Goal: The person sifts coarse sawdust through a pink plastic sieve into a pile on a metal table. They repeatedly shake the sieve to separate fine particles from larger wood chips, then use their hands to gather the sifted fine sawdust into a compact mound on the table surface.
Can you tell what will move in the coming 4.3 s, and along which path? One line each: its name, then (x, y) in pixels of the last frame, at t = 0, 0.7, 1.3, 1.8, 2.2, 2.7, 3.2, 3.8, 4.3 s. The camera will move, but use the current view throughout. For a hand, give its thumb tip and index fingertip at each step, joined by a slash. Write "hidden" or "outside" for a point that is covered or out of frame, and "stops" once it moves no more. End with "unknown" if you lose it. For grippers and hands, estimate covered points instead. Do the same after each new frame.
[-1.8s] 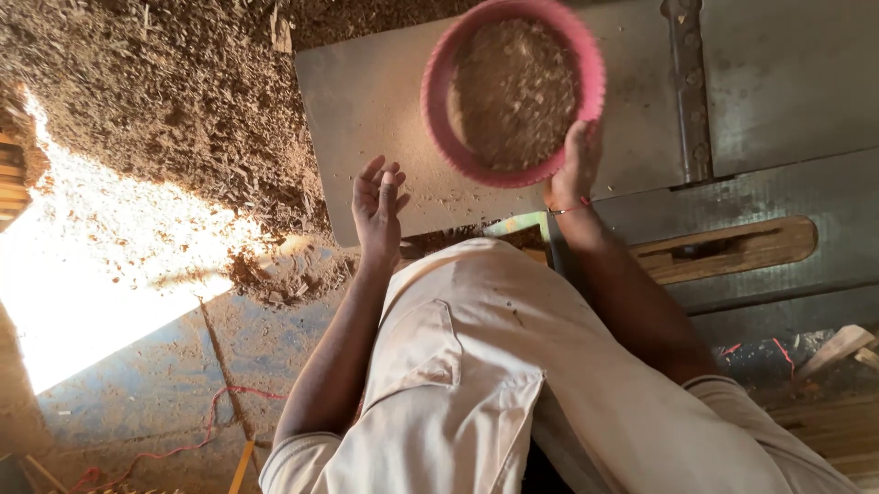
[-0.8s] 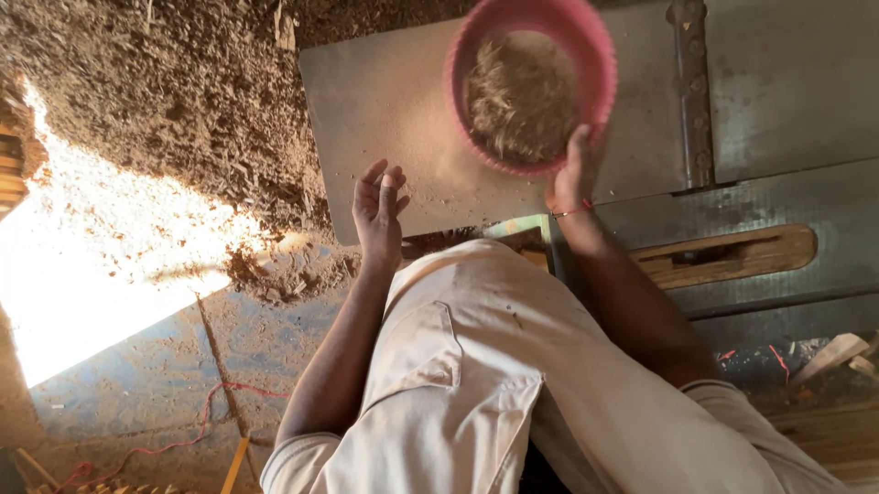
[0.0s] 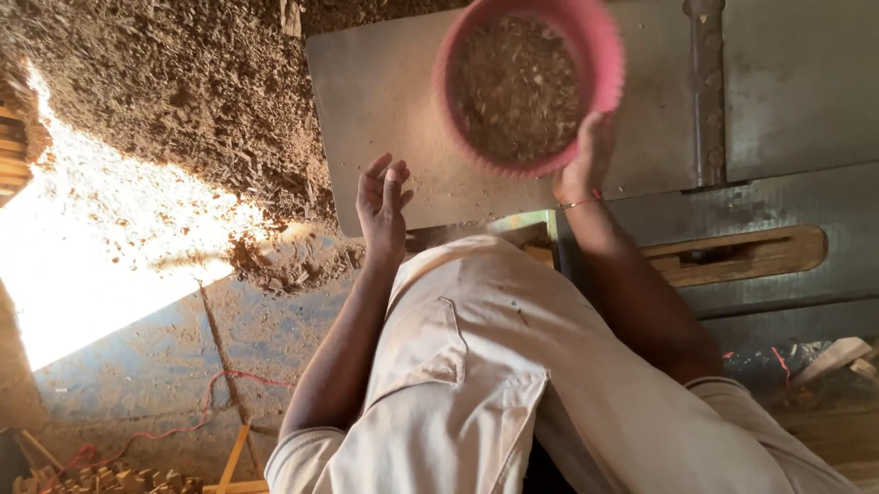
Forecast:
pink plastic sieve: (529, 82) (525, 83) (478, 119) (516, 77) (529, 70) (520, 71) (488, 90) (489, 82) (561, 94)
left hand: (393, 172)/(389, 158) (398, 170)/(394, 156) (405, 159)/(407, 126) (375, 149)/(381, 135) (370, 160)/(377, 145) (378, 160)/(385, 146) (381, 162)/(388, 147) (436, 176)/(404, 136) (440, 146)/(432, 118)
right hand: (594, 119)/(589, 98) (581, 127)/(584, 109) (557, 128)/(550, 97) (579, 122)/(573, 102) (592, 117)/(589, 97) (577, 116)/(577, 100) (567, 120)/(568, 101) (547, 134)/(547, 118) (627, 127)/(617, 101)

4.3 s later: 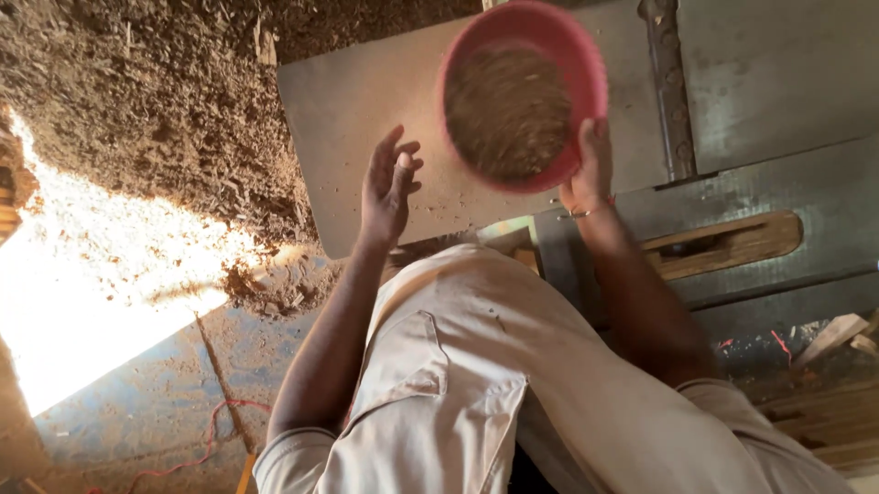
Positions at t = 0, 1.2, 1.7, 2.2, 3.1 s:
pink plastic sieve: (523, 96) (490, 78) (464, 91) (452, 86) (475, 83)
left hand: (408, 158)/(399, 131) (385, 180)/(389, 166) (380, 180)/(383, 165) (327, 186)/(329, 169) (353, 178)/(344, 156)
right hand: (589, 122)/(579, 99) (545, 128)/(556, 105) (536, 121)/(539, 98) (519, 113)/(516, 91) (523, 127)/(536, 107)

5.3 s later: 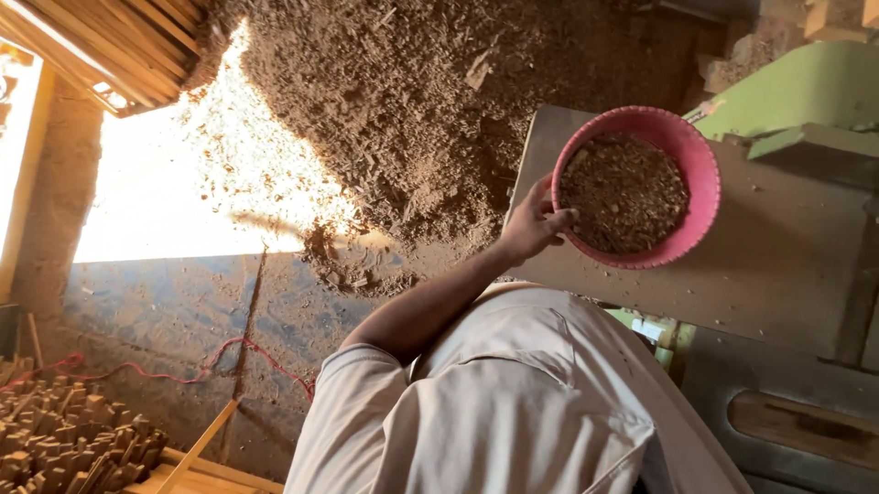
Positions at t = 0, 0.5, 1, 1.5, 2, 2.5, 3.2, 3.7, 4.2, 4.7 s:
pink plastic sieve: (635, 187) (656, 191) (699, 215) (731, 220) (688, 211) (680, 199) (721, 214) (754, 222) (751, 227) (711, 206)
left hand: (575, 213)/(557, 175) (584, 208)/(577, 176) (587, 199)/(581, 176) (579, 204)/(573, 189) (586, 206)/(580, 190) (610, 233)/(596, 188) (562, 187)/(561, 176) (544, 198)/(546, 191) (551, 201)/(552, 194) (582, 216)/(575, 188)

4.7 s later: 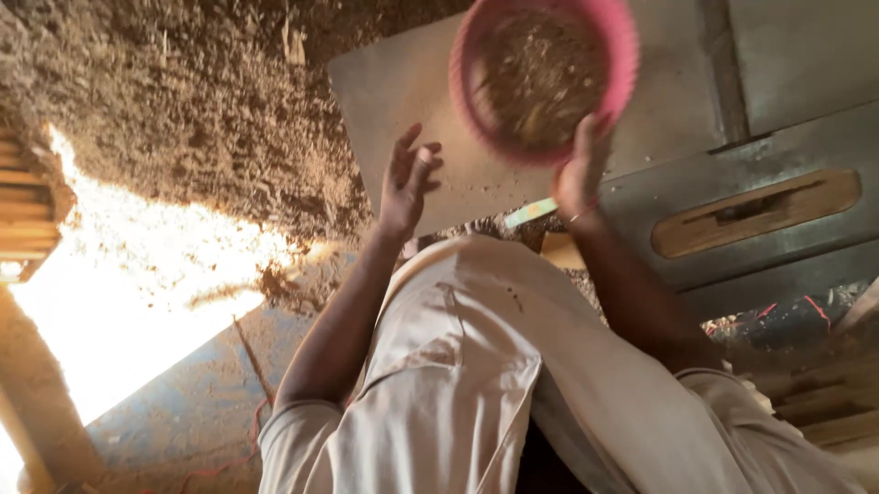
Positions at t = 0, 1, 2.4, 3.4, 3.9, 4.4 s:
pink plastic sieve: (544, 71) (561, 61) (465, 107) (314, 295) (333, 252) (338, 291)
pile of fine sawdust: (450, 121) (450, 121) (450, 121) (450, 121) (611, 125) hidden
left hand: (431, 156)/(419, 129) (403, 153)/(413, 143) (414, 173)/(419, 156) (306, 254)/(291, 249) (318, 283)/(294, 280) (320, 320)/(297, 315)
right hand: (590, 126)/(602, 94) (600, 107)/(610, 82) (526, 150)/(524, 126) (672, 197)/(727, 187) (630, 147)/(686, 135) unknown

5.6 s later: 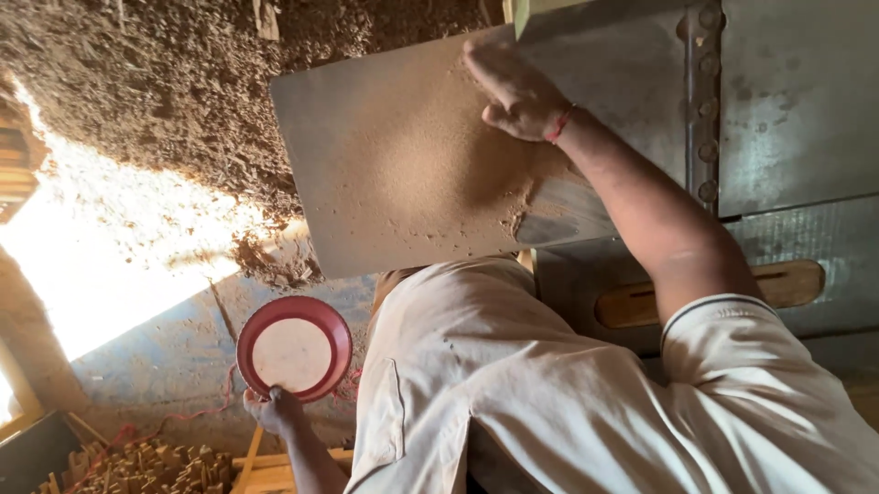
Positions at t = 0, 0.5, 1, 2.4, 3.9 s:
pink plastic sieve: (294, 349) (293, 347) (300, 337) (291, 326) (200, 311)
pile of fine sawdust: (442, 158) (441, 158) (440, 173) (441, 225) (415, 203)
left hand: (272, 385)/(246, 386) (271, 387)/(243, 388) (274, 379)/(247, 378) (264, 363)/(242, 362) (208, 364)/(210, 352)
right hand: (492, 111)/(475, 45) (473, 95)/(445, 40) (465, 152)/(441, 93) (482, 170)/(471, 114) (454, 170)/(435, 118)

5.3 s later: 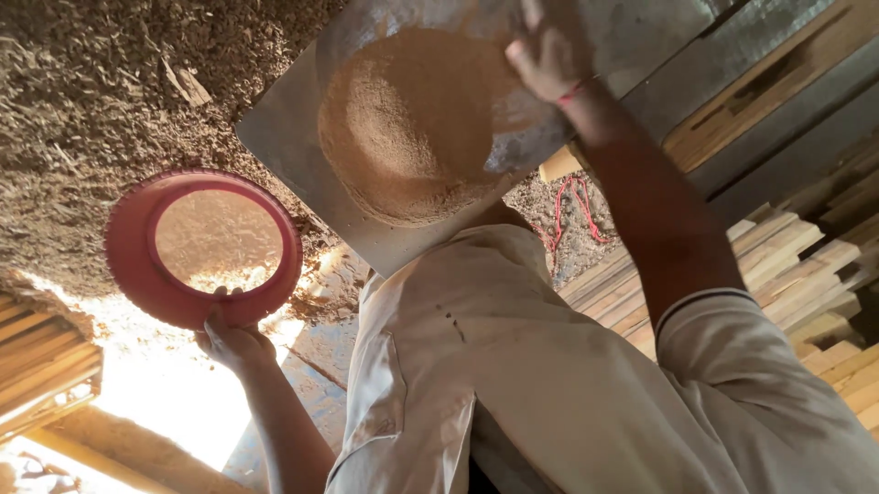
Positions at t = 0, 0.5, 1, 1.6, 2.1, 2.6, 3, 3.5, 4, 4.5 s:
pink plastic sieve: (205, 248) (200, 264) (191, 255) (197, 227) (208, 221) (182, 222) (110, 298) (286, 271) (264, 298) (128, 227)
pile of fine sawdust: (409, 126) (367, 126) (342, 113) (362, 127) (375, 128) (385, 125) (368, 128) (357, 134) (351, 144) (346, 147)
left hand: (213, 310)/(206, 296) (219, 323)/(211, 307) (219, 312)/(219, 292) (212, 291)/(207, 275) (213, 289)/(206, 271) (179, 304)/(187, 274) (183, 325)/(183, 316) (276, 311)/(250, 308) (256, 349)/(230, 353) (193, 313)/(176, 303)
right hand: (508, 45)/outside outside (513, 15)/(533, 0) (503, 131)/(549, 75) (430, 169)/(470, 106) (469, 81)/(479, 16) (436, 87)/(434, 28) (433, 84)/(433, 29) (433, 41)/outside (368, 113)/(353, 32)

